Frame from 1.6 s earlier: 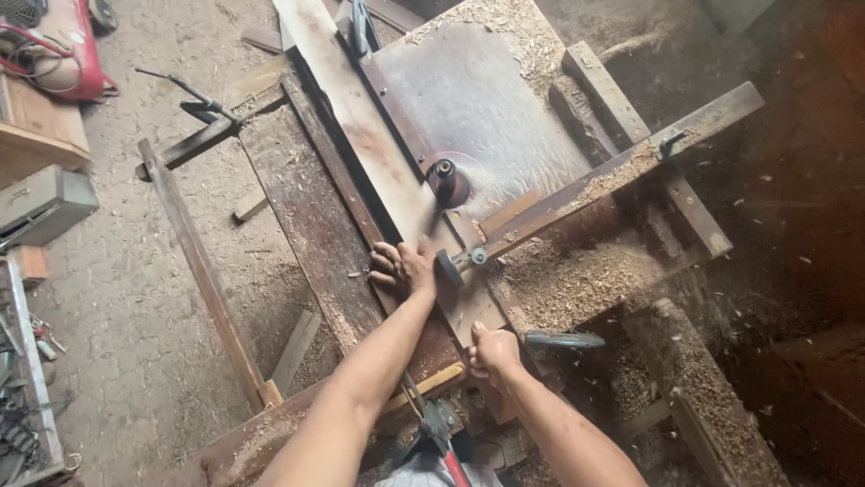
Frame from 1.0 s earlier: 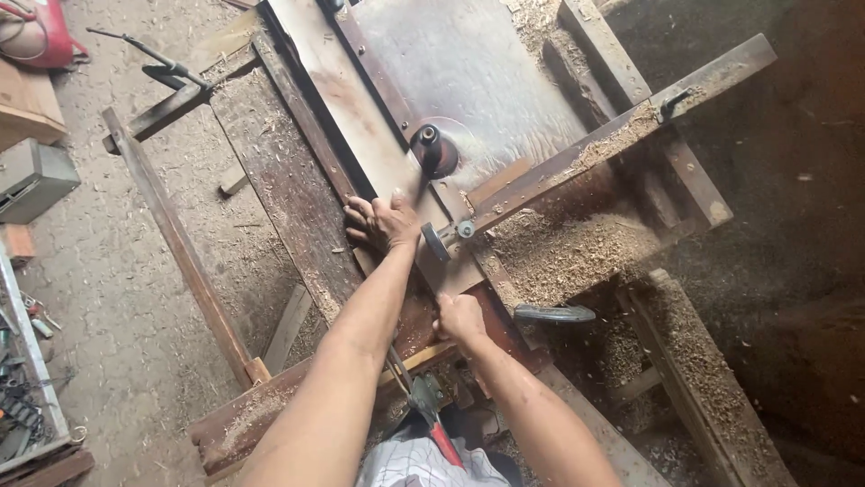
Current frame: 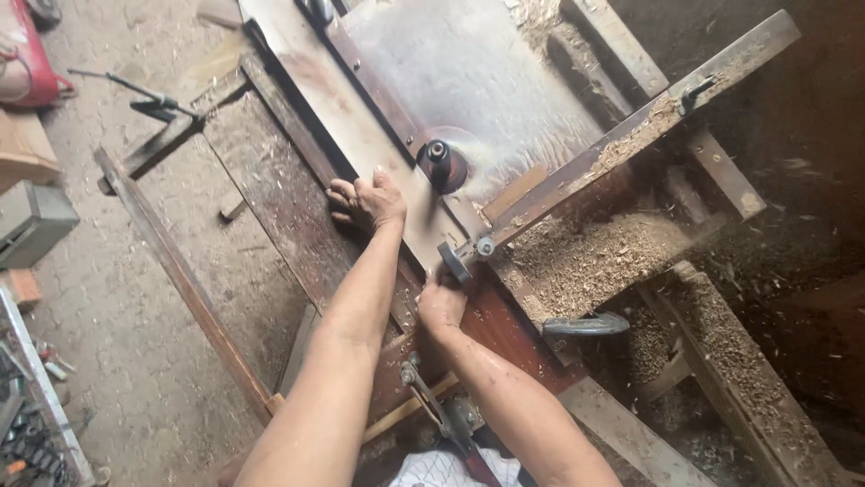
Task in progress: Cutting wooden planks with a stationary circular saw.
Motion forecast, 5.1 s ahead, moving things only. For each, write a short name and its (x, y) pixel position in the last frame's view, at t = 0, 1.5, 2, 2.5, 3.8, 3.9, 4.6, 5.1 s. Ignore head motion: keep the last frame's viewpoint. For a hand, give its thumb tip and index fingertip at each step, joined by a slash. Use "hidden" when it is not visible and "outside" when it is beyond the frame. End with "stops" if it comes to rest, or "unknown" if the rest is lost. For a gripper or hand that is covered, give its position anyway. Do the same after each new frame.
pale wooden plank: (349, 119) (284, 40) (256, 5) hidden hidden hidden hidden hidden
pale wooden plank: (635, 440) (635, 440) (635, 440) (635, 440) (547, 360) (549, 364) (630, 382) (431, 327)
left hand: (379, 167)/(362, 180) (326, 98)/(315, 104) (299, 163)/(289, 156) (669, 294)/(677, 262) outside/(573, 457) outside/(610, 468) outside outside
right hand: (426, 274)/(436, 277) (347, 296)/(346, 295) (556, 415)/(556, 407) outside (632, 425)/(623, 416) (636, 446)/(627, 434) outside outside

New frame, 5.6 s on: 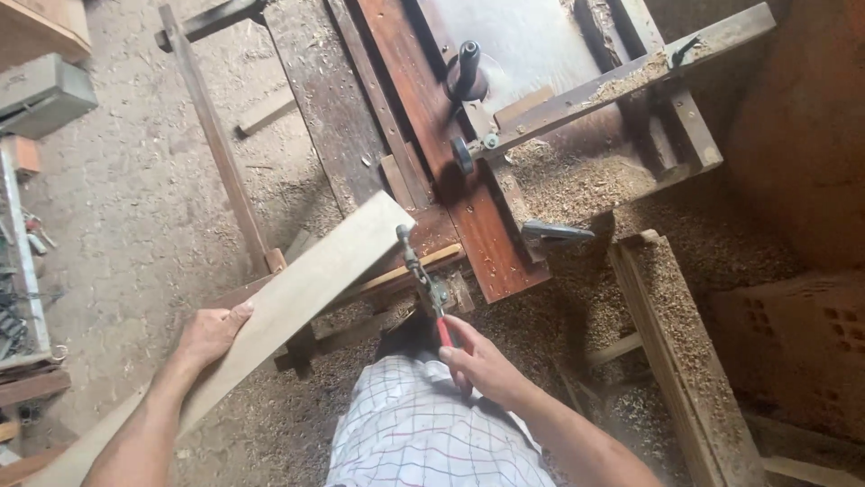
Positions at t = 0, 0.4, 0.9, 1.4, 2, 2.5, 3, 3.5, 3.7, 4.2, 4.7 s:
pale wooden plank: (230, 345) (261, 300) (263, 310) (281, 295) (269, 305) (259, 260) (251, 237) (271, 213) (269, 211) (274, 198) (280, 192)
red-handled toggle clamp: (428, 291) (423, 288) (423, 288) (423, 284) (424, 283) (389, 194) stops
reddish wooden sliding sled: (365, 277) (365, 277) (365, 277) (365, 277) (336, 293) (310, 230) (314, 191) (342, 171) (344, 167) (345, 161) (347, 159)
left hand: (249, 302)/(240, 331) (347, 235)/(324, 257) (385, 287)/(370, 246) (387, 285)/(375, 255) (389, 288)/(376, 255) (361, 228)/(354, 197) (355, 194)/(347, 166) (359, 183)/(352, 153) (357, 181)/(358, 146) (355, 182)/(361, 139) (354, 180)/(360, 139)
right hand: (445, 350)/(446, 318) (438, 249)/(445, 226) (432, 223)/(435, 193) (421, 336)/(446, 301) (432, 286)/(445, 276) (388, 190)/(402, 150) (381, 156)/(396, 118) (379, 142)/(396, 106) stops

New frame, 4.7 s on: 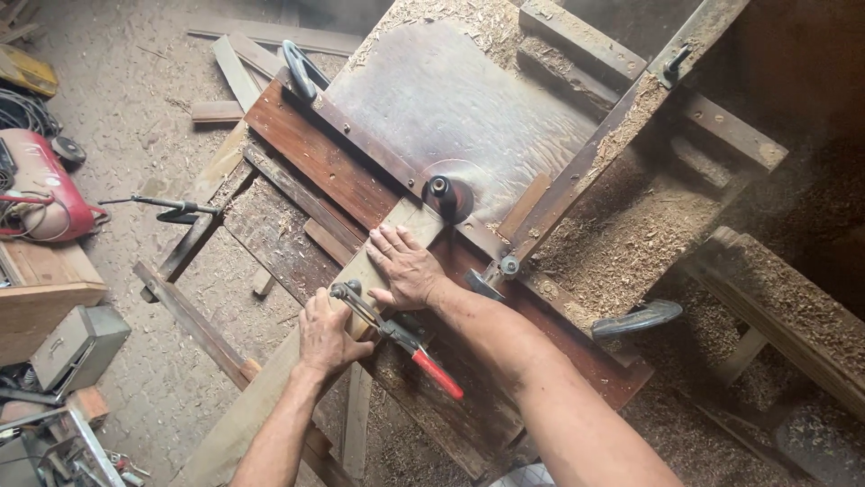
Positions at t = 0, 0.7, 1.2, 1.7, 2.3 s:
pale wooden plank: (297, 352) (253, 350) (242, 362) (317, 416) outside
red-handled toggle clamp: (395, 333) (359, 281) (362, 283) (475, 399) hidden
reddish wooden sliding sled: (351, 331) (304, 344) (306, 339) (403, 409) outside
left hand: (368, 346)/(356, 299) (356, 308)/(336, 273) (337, 290)/(309, 271) (313, 392)/(304, 402) outside
right hand: (372, 292)/(373, 243) (365, 307)/(378, 281) (383, 322)/(393, 333) (502, 441)/(502, 414) outside

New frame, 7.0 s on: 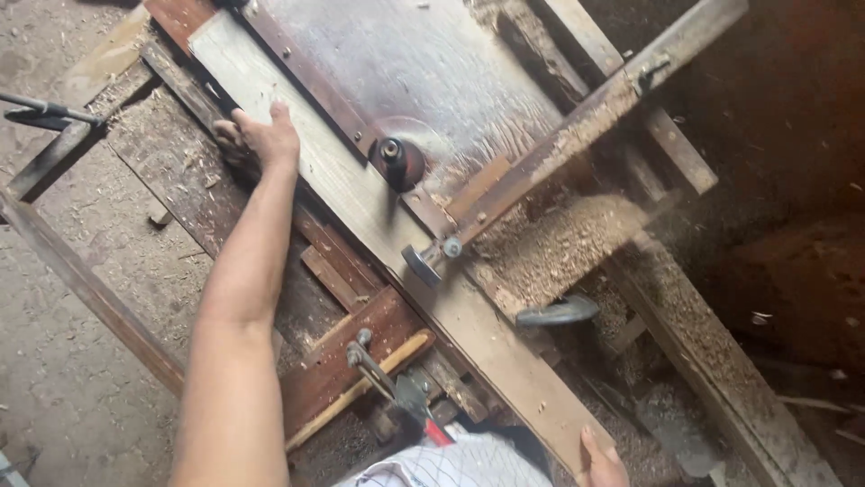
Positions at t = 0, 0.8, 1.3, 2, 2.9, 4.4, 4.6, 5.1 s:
pale wooden plank: (395, 237) (390, 221) (337, 182) (316, 157) (296, 134) (280, 104) (274, 91) (268, 80)
left hand: (281, 105)/(233, 113) (332, 145)/(306, 166) (258, 96)/(241, 115) (312, 156)/(278, 169) (350, 189)/(333, 207) (287, 119)/(285, 137) (283, 109)/(282, 128) (260, 85)/(259, 102)
right hand: (581, 451)/(579, 454) (553, 428)/(563, 452) (504, 385)/(511, 417) (464, 339)/(467, 363) (431, 325)/(430, 315) (510, 332)/(542, 308) stops

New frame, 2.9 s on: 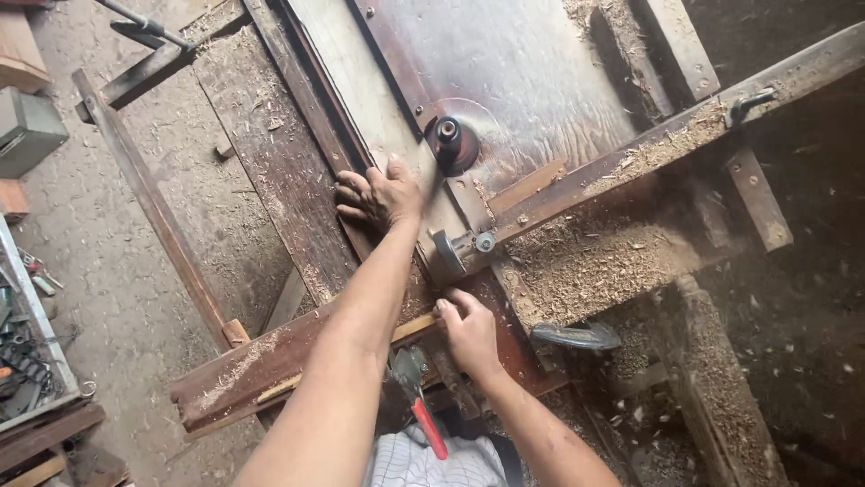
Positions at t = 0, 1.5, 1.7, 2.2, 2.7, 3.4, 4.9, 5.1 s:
pale wooden plank: (354, 95) (346, 65) (344, 52) (340, 41) outside hidden hidden hidden
pale wooden plank: (730, 392) (730, 392) (730, 392) (730, 392) (730, 392) (730, 392) outside outside
left hand: (393, 157)/(375, 172) (349, 80)/(345, 98) (347, 70)/(344, 88) (332, 44)/(329, 61) (354, 154)/(337, 155) (381, 56)/(360, 41) outside outside/(460, 482)
right hand: (441, 302)/(443, 293) (521, 331)/(557, 313) (519, 330)/(555, 311) (519, 329)/(555, 311) (526, 331)/(564, 316) (511, 307)/(549, 289) outside/(647, 467) outside

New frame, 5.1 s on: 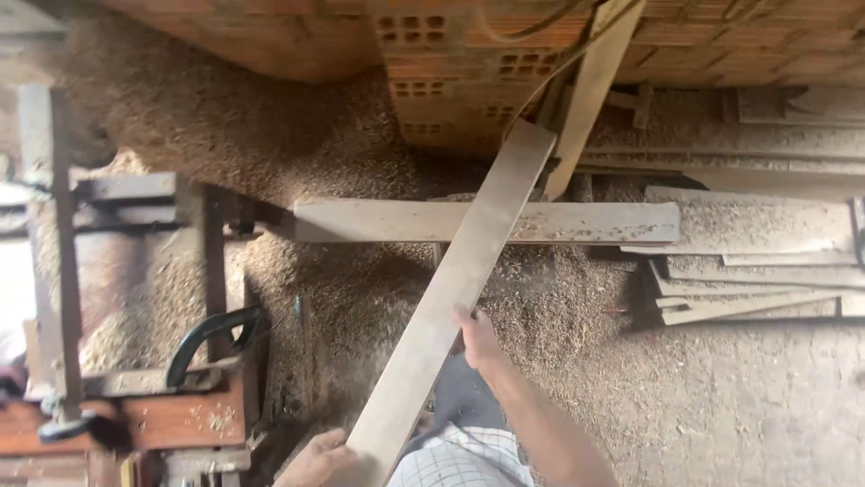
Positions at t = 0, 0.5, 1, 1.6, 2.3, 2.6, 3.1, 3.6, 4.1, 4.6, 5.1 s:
pale wooden plank: (446, 304) (382, 373) outside outside outside outside outside outside outside outside outside
red-handled toggle clamp: (202, 439) (202, 439) (202, 439) (202, 439) (210, 462) (223, 471) (216, 478) (276, 442) (327, 427) (310, 417) (310, 417)
reddish wooden sliding sled: (175, 460) (175, 460) (175, 460) (175, 460) (175, 460) (175, 460) (175, 460) (175, 460) outside outside outside
left hand: (353, 457)/(364, 443) outside/(385, 479) outside outside outside outside outside outside outside outside/(139, 485) outside
right hand: (458, 311)/(453, 311) outside/(371, 477) outside outside/(127, 468) outside/(217, 481) outside (174, 429)/(148, 411) outside/(195, 463) outside/(258, 466) (132, 452)/(101, 426) (100, 454)/(75, 425)

